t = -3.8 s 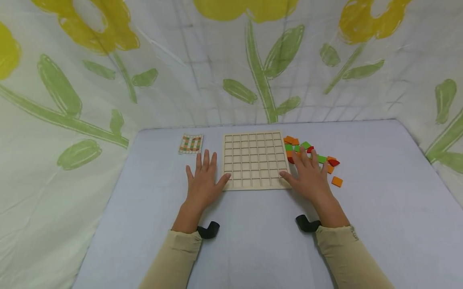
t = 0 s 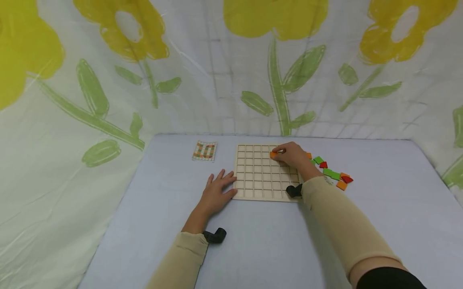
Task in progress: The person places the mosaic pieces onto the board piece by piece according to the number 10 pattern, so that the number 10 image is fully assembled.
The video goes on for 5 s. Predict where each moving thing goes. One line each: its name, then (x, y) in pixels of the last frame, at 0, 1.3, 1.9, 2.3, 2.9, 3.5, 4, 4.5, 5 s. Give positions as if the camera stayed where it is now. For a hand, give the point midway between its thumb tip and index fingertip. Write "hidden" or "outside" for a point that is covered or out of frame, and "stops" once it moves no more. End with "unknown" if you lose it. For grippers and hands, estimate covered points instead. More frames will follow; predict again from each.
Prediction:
green square tile: hidden (301, 161) (301, 161) (301, 161) (301, 161) (301, 161) (299, 159) (294, 157) (281, 162)

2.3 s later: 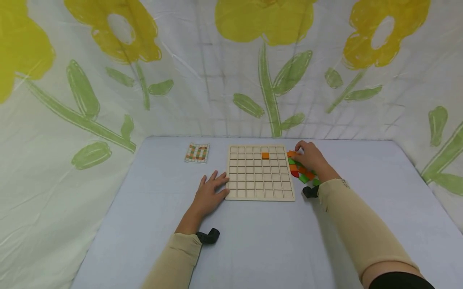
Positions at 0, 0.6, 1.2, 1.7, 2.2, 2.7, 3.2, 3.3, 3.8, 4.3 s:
green square tile: (292, 161) (292, 161) (292, 161) (290, 159) (284, 158) (273, 162) stops
right hand: (291, 156) (290, 161) (289, 162) (288, 162) (283, 160) (271, 164) (274, 158) (280, 157) (292, 176) (291, 177)

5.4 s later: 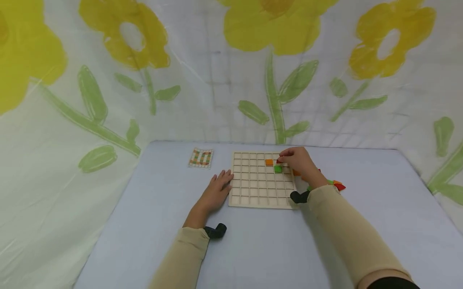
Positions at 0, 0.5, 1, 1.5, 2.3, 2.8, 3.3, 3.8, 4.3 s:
orange square tile: (296, 173) (296, 173) (296, 173) (296, 173) (297, 172) (281, 174) stops
right hand: (276, 159) (276, 161) (274, 162) (298, 154) (294, 172) (279, 174) (276, 175) (281, 169) (309, 168)

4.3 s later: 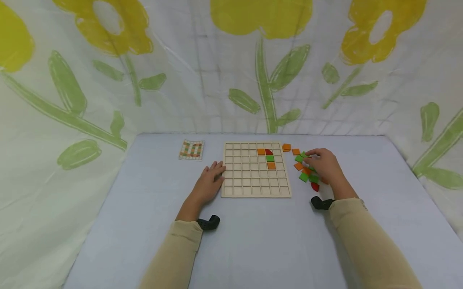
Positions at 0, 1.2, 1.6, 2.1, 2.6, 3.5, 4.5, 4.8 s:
green square tile: (300, 159) (292, 159) (292, 159) (291, 160) (281, 163) (273, 174) stops
right hand: (301, 157) (292, 160) (290, 159) (289, 160) (277, 164) (270, 175) (310, 156) (305, 161)

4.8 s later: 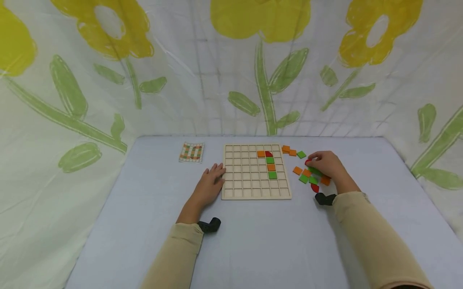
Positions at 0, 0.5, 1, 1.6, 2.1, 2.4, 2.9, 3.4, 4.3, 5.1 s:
red quarter-circle tile: (308, 162) (305, 158) (292, 168) (275, 183) stops
orange square tile: (293, 153) (293, 153) (293, 153) (293, 153) (293, 153) (293, 153) (293, 153) (293, 153) (289, 152) (265, 183)
right hand: (305, 162) (298, 159) (287, 169) (273, 182) (271, 182) (272, 183) (275, 178) (290, 153) (286, 155) (262, 185)

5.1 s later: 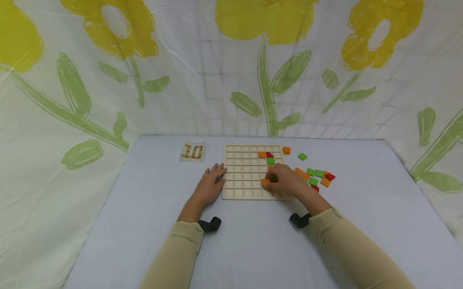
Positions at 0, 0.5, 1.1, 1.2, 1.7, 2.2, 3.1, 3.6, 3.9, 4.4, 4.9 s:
red quarter-circle tile: (330, 177) (330, 177) (330, 177) (330, 177) (330, 176) (328, 177) (269, 157) (255, 155) stops
right hand: (262, 185) (262, 187) (289, 177) (299, 176) (326, 178) (324, 179) (264, 159) (250, 157) (250, 156) (250, 156) (272, 146)

